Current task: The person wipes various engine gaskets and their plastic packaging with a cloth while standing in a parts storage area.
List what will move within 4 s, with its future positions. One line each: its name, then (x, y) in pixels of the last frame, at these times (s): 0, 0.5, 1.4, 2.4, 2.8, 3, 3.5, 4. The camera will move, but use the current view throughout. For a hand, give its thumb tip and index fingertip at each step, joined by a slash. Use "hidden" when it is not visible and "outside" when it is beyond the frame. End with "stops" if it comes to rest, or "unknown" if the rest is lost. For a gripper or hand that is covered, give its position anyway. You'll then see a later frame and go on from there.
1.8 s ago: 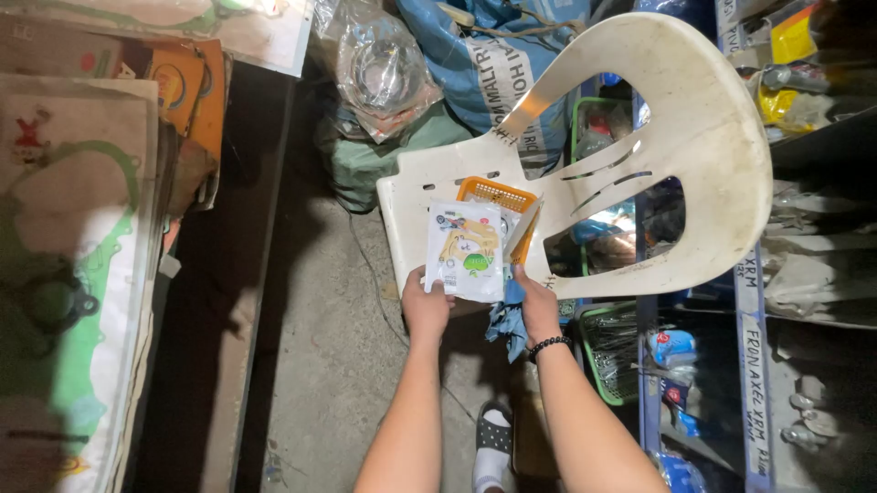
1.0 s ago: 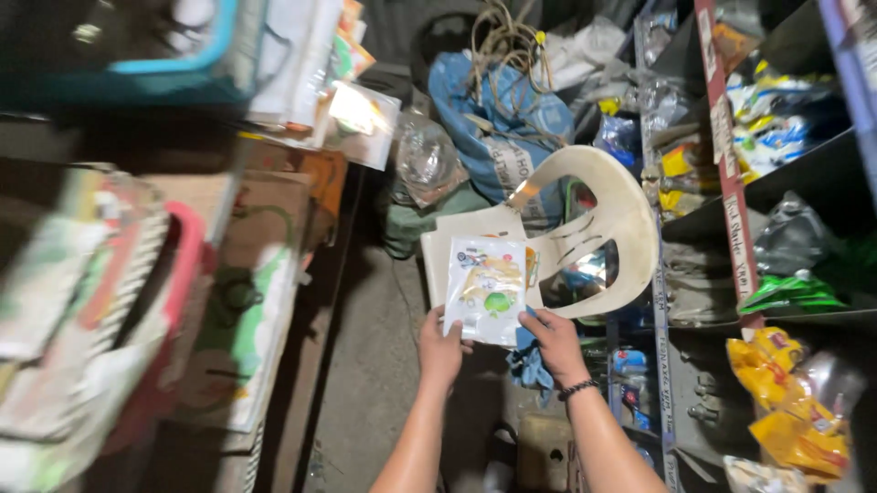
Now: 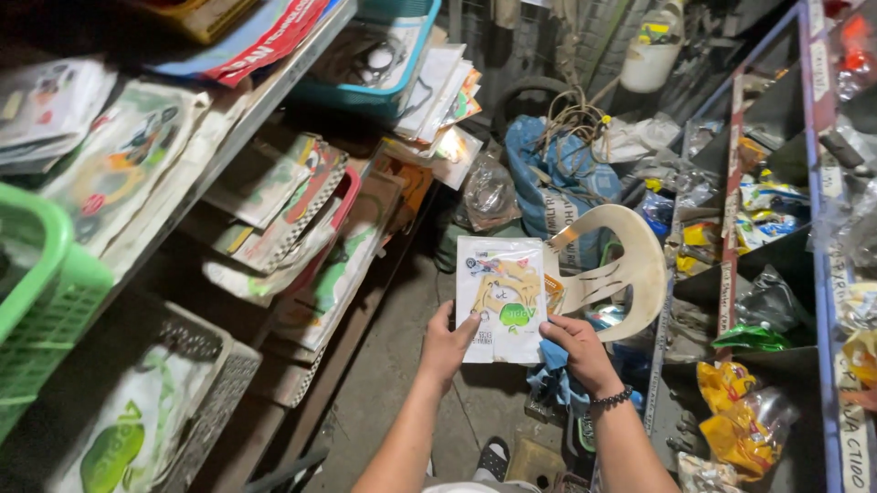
white Apple gasket packet: (500, 300) (424, 333) (349, 417) (328, 379) (316, 439) (301, 441) (306, 408) (284, 454)
blue cloth: (552, 373) (513, 375) (330, 363) (213, 457) (275, 370) (265, 372) (231, 458) (249, 409)
left hand: (481, 318)/(469, 306) (412, 356)/(410, 351) (333, 460)/(322, 418) (323, 461)/(312, 437) (318, 489)/(276, 433) (300, 487)/(277, 442) (307, 492)/(294, 450) outside/(258, 442)
right hand: (543, 324)/(533, 326) (483, 334)/(473, 337) (367, 379)/(341, 324) outside (314, 410)/(253, 395) (330, 412)/(246, 408) outside (295, 473)/(247, 467)

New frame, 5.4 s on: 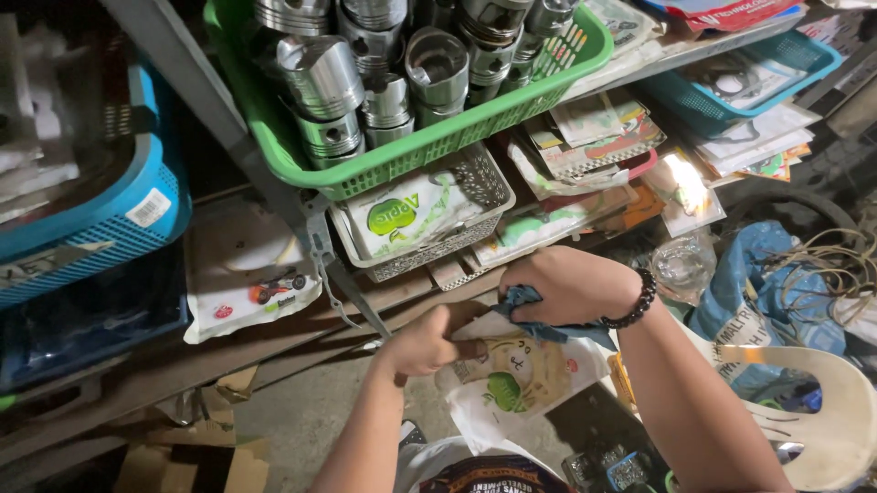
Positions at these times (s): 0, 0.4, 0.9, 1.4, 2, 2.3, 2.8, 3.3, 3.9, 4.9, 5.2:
white Apple gasket packet: (518, 373) (516, 373) (498, 377) (491, 348) (477, 344) (473, 301) (463, 303) (477, 331) (482, 324) (458, 326) (447, 318)
blue cloth: (537, 315) (540, 321) (525, 337) (542, 335) (536, 340) (523, 328) (520, 300) (484, 312) (450, 309) (482, 286) (472, 294)
left hand: (468, 351)/(471, 327) (482, 336)/(480, 289) (475, 334)/(485, 291) (455, 335)/(457, 315) (439, 317)/(443, 297) (444, 319)/(442, 314) (441, 318)/(447, 309) (458, 338)/(457, 299) (453, 348)/(465, 296) (435, 336)/(429, 292) (419, 334)/(421, 297)
right hand: (519, 314)/(499, 296) (506, 309)/(497, 301) (496, 333)/(486, 322) (514, 316)/(511, 307) (506, 315)/(504, 311) (501, 292)/(502, 288) (515, 266)/(523, 249) (476, 278)/(475, 264) (461, 302)/(447, 255) (504, 293)/(476, 263) (486, 313)/(467, 277)

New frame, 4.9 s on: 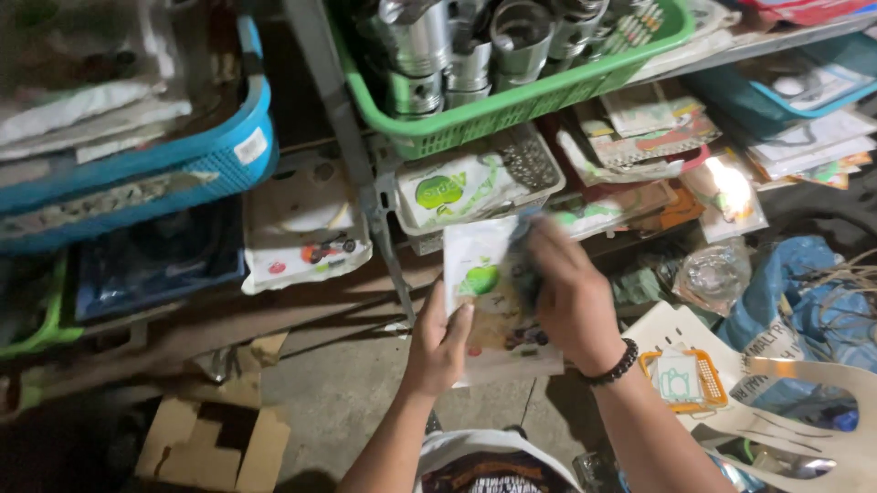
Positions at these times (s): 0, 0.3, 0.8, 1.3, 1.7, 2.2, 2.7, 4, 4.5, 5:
white Apple gasket packet: (496, 301) (485, 292) (478, 269) (469, 278) (472, 287) (461, 285) (486, 305) (496, 313) (485, 298) (467, 286)
blue cloth: (525, 263) (516, 269) (477, 296) (501, 299) (525, 293) (552, 353) (564, 323) (564, 320) (548, 376) (526, 383)
left hand: (473, 309)/(468, 267) (457, 306)/(461, 271) (440, 287)/(445, 271) (432, 288)/(439, 272) (449, 292)/(451, 277) (443, 290)/(435, 274) (464, 303)/(466, 296) (476, 308)/(475, 295) (457, 302)/(454, 283) (449, 292)/(438, 277)
right hand: (547, 271)/(521, 239) (528, 289)/(513, 251) (511, 325)/(471, 304) (532, 335)/(511, 314) (547, 306)/(518, 280) (543, 321)/(523, 287) (546, 279)/(520, 266) (547, 274)/(524, 269) (535, 308)/(510, 302) (505, 323)/(492, 318)

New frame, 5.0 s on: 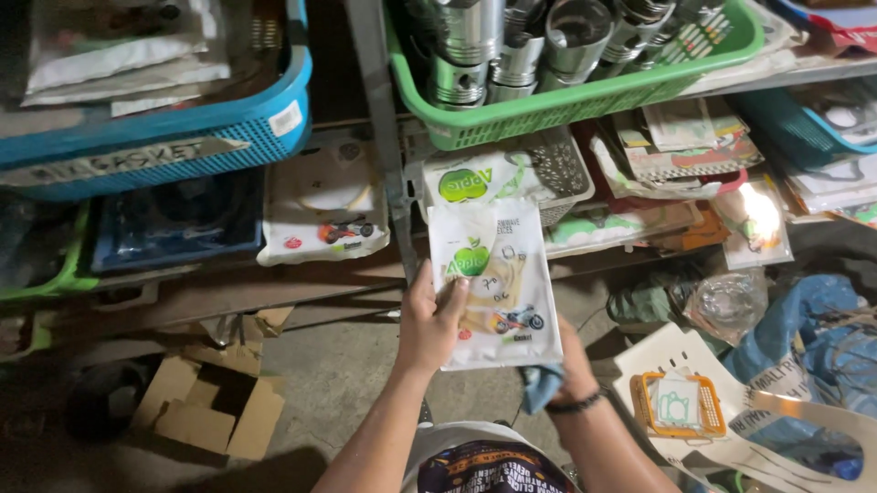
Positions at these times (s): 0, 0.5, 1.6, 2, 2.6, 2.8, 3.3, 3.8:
white Apple gasket packet: (493, 283) (505, 284) (533, 331) (506, 310) (329, 341) (334, 336) (319, 331) (282, 325)
blue cloth: (540, 388) (490, 304) (572, 291) (522, 320) (398, 329) (339, 379) (294, 372) (259, 387)
left hand: (478, 287)/(467, 271) (475, 307)/(479, 291) (503, 325)/(501, 325) (475, 334)/(482, 304) (282, 357)/(299, 330) (291, 351)/(297, 320) (263, 351)/(276, 338) (230, 348)/(247, 336)
right hand: (525, 325)/(513, 318) (515, 335)/(490, 325) (582, 336)/(564, 314) (518, 370)/(511, 363) (413, 382)/(389, 365) (337, 451)/(319, 441) (307, 438)/(285, 415) (292, 441)/(274, 426)

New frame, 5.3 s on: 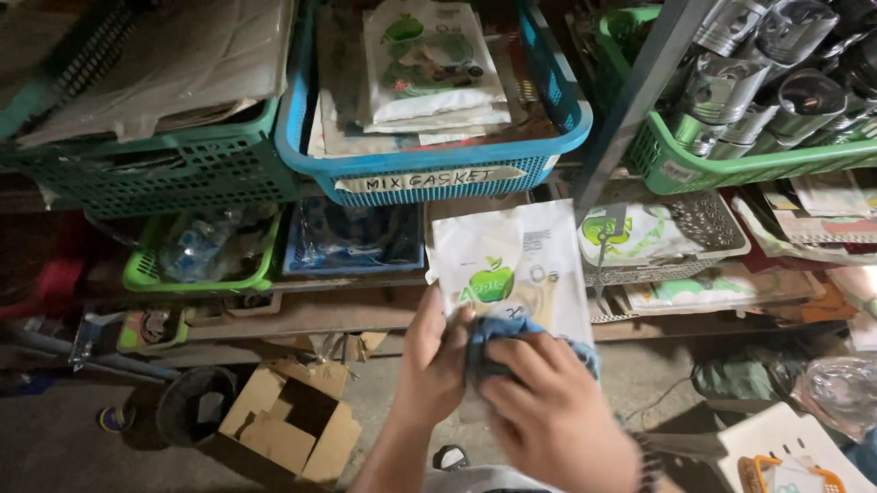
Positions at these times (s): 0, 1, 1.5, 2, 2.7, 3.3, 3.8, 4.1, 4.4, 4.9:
white Apple gasket packet: (511, 301) (638, 401) (650, 398) (625, 393) (652, 422) (639, 420) (628, 406) (613, 413) (627, 423) (644, 424)
blue cloth: (510, 340) (588, 332) (607, 355) (657, 372) (710, 381) (705, 373) (673, 458) (695, 440) (690, 458) (676, 475)
left hand: (461, 330)/(475, 299) (585, 405)/(598, 386) (599, 403)/(619, 396) (591, 401)/(599, 391) (620, 416)/(626, 416) (604, 412)/(613, 399) (592, 409)/(598, 403) (579, 413)/(582, 407) (586, 418)/(592, 404) (599, 425)/(607, 399)
right hand: (491, 409)/(486, 391) (605, 421)/(584, 363) (607, 436)/(594, 392) (643, 434)/(627, 407) (706, 436)/(680, 418) (720, 451)/(692, 421) outside outside outside outside

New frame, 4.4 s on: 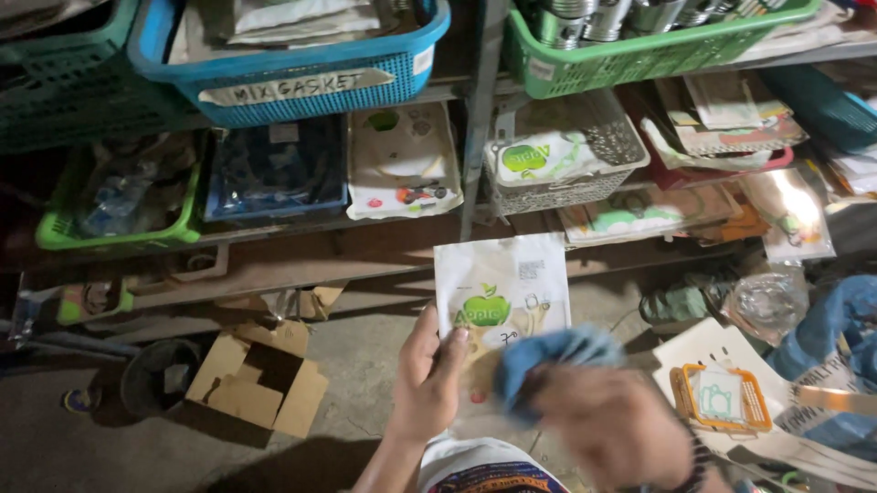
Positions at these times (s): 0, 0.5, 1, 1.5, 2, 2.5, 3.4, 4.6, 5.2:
white Apple gasket packet: (503, 336) (516, 335) (499, 319) (442, 297) (351, 153) (307, 102) outside outside hidden
blue cloth: (548, 359) (532, 374) (542, 331) (550, 327) (478, 198) (435, 139) outside outside (767, 327)
left hand: (465, 334)/(473, 321) (476, 339)/(485, 314) (459, 337)/(465, 312) (399, 312)/(408, 280) (290, 172)/(312, 133) (247, 108)/(279, 123) outside outside (761, 282)/(776, 272)
right hand: (559, 432)/(578, 454) (528, 451)/(497, 432) (522, 406)/(501, 387) (528, 341)/(542, 281) (454, 216)/(472, 145) (417, 164)/(430, 94) outside outside (775, 316)/(793, 297)

